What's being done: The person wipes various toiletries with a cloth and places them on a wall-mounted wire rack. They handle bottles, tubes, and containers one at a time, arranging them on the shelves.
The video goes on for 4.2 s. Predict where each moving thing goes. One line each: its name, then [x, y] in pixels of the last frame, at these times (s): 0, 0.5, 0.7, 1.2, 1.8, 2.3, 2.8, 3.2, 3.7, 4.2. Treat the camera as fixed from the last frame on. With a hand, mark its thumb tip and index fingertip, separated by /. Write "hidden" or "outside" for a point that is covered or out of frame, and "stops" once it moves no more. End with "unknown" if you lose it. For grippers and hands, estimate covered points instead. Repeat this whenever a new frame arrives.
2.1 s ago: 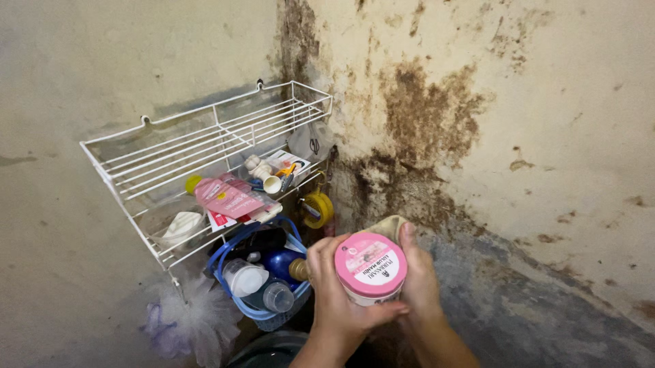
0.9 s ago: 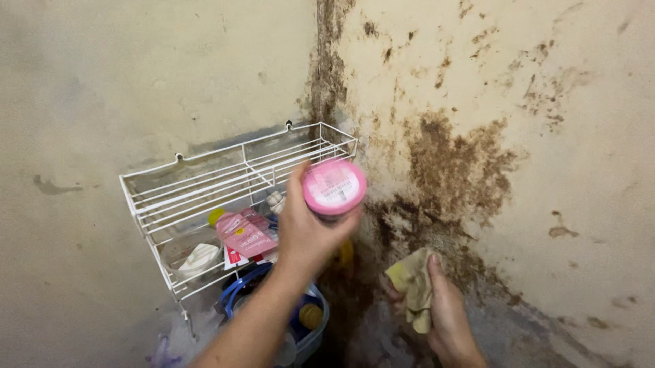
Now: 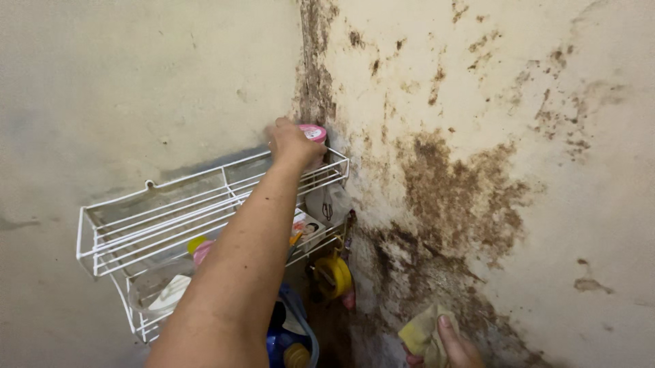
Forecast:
yellowish wiping cloth: [427, 334] [417, 335] [410, 335] [369, 325] [237, 346] outside outside outside outside outside
small white printed box: [306, 227] [306, 227] [306, 227] [306, 227] [306, 227] [306, 227] [292, 223] [289, 219] [282, 242] [282, 242]
left hand: [325, 149]/[285, 126] [320, 140]/[302, 118] [303, 179]/[295, 167] [268, 319]/[260, 303] [231, 332]/[235, 311] [186, 356]/[196, 334] [178, 361]/[186, 340] [177, 364]/[188, 345] [152, 363]/[163, 346] outside/[209, 350]
right hand: [443, 312]/[420, 323] [438, 308]/[411, 316] [431, 305]/[400, 313] [381, 308]/[371, 296] [310, 269]/[307, 259] [308, 237]/[321, 228] [303, 231]/[314, 209] [298, 231]/[315, 209] [308, 238]/[310, 229] outside/[243, 338]

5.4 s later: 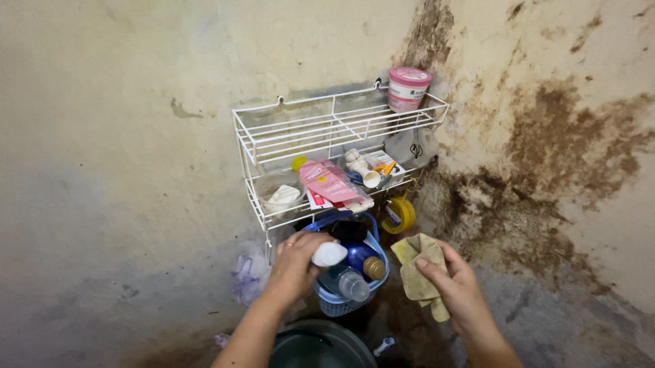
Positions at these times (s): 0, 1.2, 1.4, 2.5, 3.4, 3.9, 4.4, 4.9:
yellowish wiping cloth: [422, 270] [409, 230] [430, 232] [375, 290] [398, 266] [377, 270] [398, 261] [425, 239]
white shampoo bottle: [325, 256] [389, 289] [369, 275] [345, 244] [363, 245] [350, 225] [376, 216] [312, 82]
left hand: [324, 266]/[330, 238] [413, 293]/[396, 250] [390, 251]/[376, 233] [356, 230]/[330, 205] [353, 217]/[354, 197] [368, 219]/[338, 209] [399, 226]/[363, 201] [324, 59]/[282, 39]
right hand: [422, 260]/[420, 242] [439, 200]/[409, 210] [464, 198]/[425, 196] [390, 256]/[359, 251] [416, 239]/[395, 241] [395, 248]/[384, 233] [416, 232]/[386, 246] [457, 215]/[423, 217]

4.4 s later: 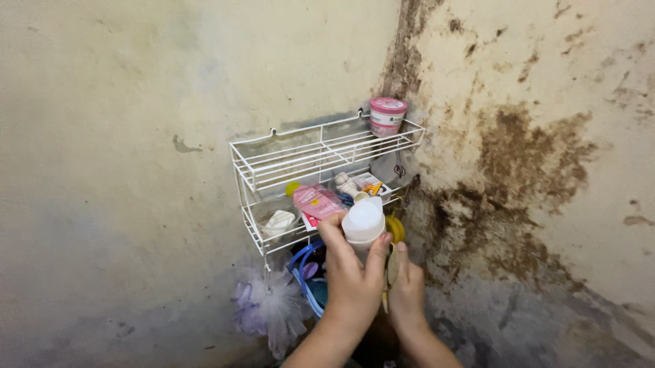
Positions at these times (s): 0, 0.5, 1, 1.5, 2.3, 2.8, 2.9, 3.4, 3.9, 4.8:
yellowish wiping cloth: [390, 272] [412, 249] [423, 260] [430, 263] [459, 276] [465, 278] [462, 278] [449, 273] [417, 226] [397, 271]
white shampoo bottle: [365, 229] [304, 118] [237, 99] [243, 113] [249, 119] stops
light pink tube with yellow cap: [315, 201] [315, 201] [315, 201] [315, 201] [315, 201] [308, 191] [309, 191] [329, 183] [382, 215] [394, 262]
left hand: [386, 235]/[353, 216] [312, 100]/[277, 85] [249, 67]/[210, 43] [253, 95]/[215, 62] [348, 215]/[347, 198] [332, 230]/[326, 215] [329, 219]/[326, 213] [314, 193]/[320, 178] [361, 202]/[361, 192] [390, 237]/[374, 217]
right hand: [403, 244]/[378, 260] [438, 224]/[408, 229] [445, 236]/[425, 240] [449, 240]/[430, 242] [482, 252]/[461, 257] [490, 256]/[465, 261] [486, 255]/[462, 262] [471, 250]/[447, 254] [438, 225]/[432, 184] [402, 246]/[392, 240]

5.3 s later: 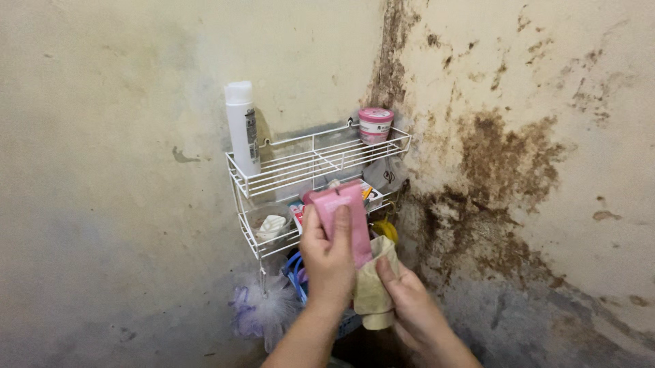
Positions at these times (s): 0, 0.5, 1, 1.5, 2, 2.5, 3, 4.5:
yellowish wiping cloth: [375, 284] [403, 264] [422, 263] [425, 261] [429, 266] [433, 263] [431, 263] [384, 232]
light pink tube with yellow cap: [346, 227] [405, 220] [318, 138] [321, 152] [316, 148] stops
dark pink tube with white end: [309, 196] [309, 196] [309, 196] [309, 196] [309, 196] [329, 200] [329, 202] [383, 263]
left hand: [341, 210]/[341, 199] [398, 223]/[405, 211] [314, 141]/[320, 133] [316, 168]/[318, 141] [332, 234]/[331, 215] [328, 224]/[329, 215] [320, 212]/[327, 211] [366, 233]/[362, 235]
right hand: [383, 260]/[362, 254] [417, 238]/[400, 241] [442, 243]/[419, 249] [447, 242]/[427, 250] [450, 246]/[430, 252] [455, 245]/[434, 251] [454, 244]/[432, 253] [392, 199]/[372, 223]

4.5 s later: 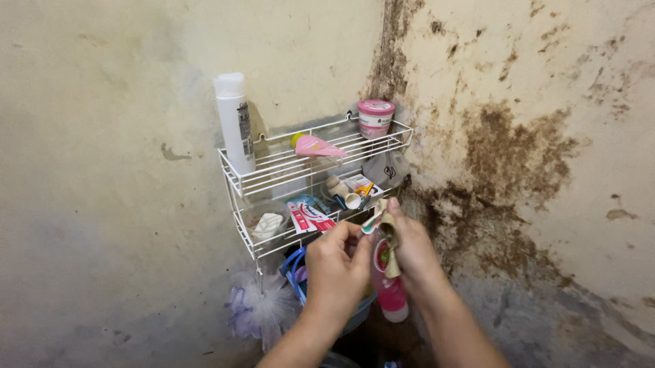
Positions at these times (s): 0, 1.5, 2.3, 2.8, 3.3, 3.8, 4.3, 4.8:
yellowish wiping cloth: [387, 233] [463, 281] [463, 281] [448, 282] [434, 282] [415, 285] [428, 292] [423, 293]
light pink tube with yellow cap: [317, 146] [317, 146] [326, 148] [344, 145] [333, 144] stops
dark pink tube with white end: [387, 274] hidden [364, 136] stops
black shampoo bottle: [335, 252] [335, 252] [335, 252] [335, 252] [335, 252] [335, 252] [328, 236] [328, 256]
left hand: [368, 235]/[364, 238] [370, 112]/[373, 108] [329, 161]/[321, 153] [342, 161]/[338, 128] [312, 249]/[323, 234] [327, 275]/[328, 256] [339, 251]/[343, 245] [327, 276]/[332, 242]
right hand: [395, 198]/[375, 223] [483, 258]/[467, 267] [482, 258]/[466, 269] [467, 258]/[448, 266] [456, 260]/[436, 259] [432, 261]/[414, 261] [446, 269]/[430, 270] [441, 268]/[421, 270]

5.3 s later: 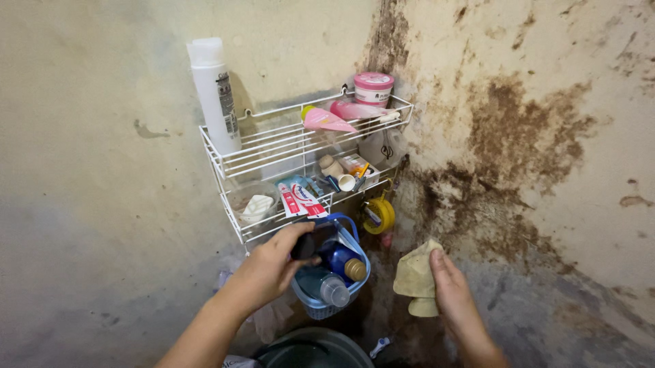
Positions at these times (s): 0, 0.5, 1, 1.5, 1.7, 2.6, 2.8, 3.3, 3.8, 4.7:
yellowish wiping cloth: [418, 277] [382, 234] [416, 271] [417, 267] [389, 267] [416, 235] [422, 239] [463, 242] [448, 274] [459, 303]
black shampoo bottle: [310, 243] [359, 222] [380, 242] [356, 228] [379, 227] [392, 261] [394, 263] [402, 276] [398, 279] [383, 271]
left hand: [304, 262]/[311, 226] [371, 237]/[351, 201] [387, 216]/[351, 188] [367, 221]/[372, 221] [356, 228]/[379, 235] [415, 282]/[404, 257] [414, 283]/[396, 254] [416, 297]/[406, 267] [405, 306]/[394, 271] [396, 290]/[388, 251]
right hand: [439, 252]/[420, 251] [375, 258]/[378, 213] [422, 254]/[391, 255] [429, 240]/[404, 240] [384, 281]/[406, 232] [413, 217]/[403, 202] [404, 229]/[408, 205] [491, 210]/[446, 195] [440, 236]/[424, 216] [430, 281]/[413, 210]

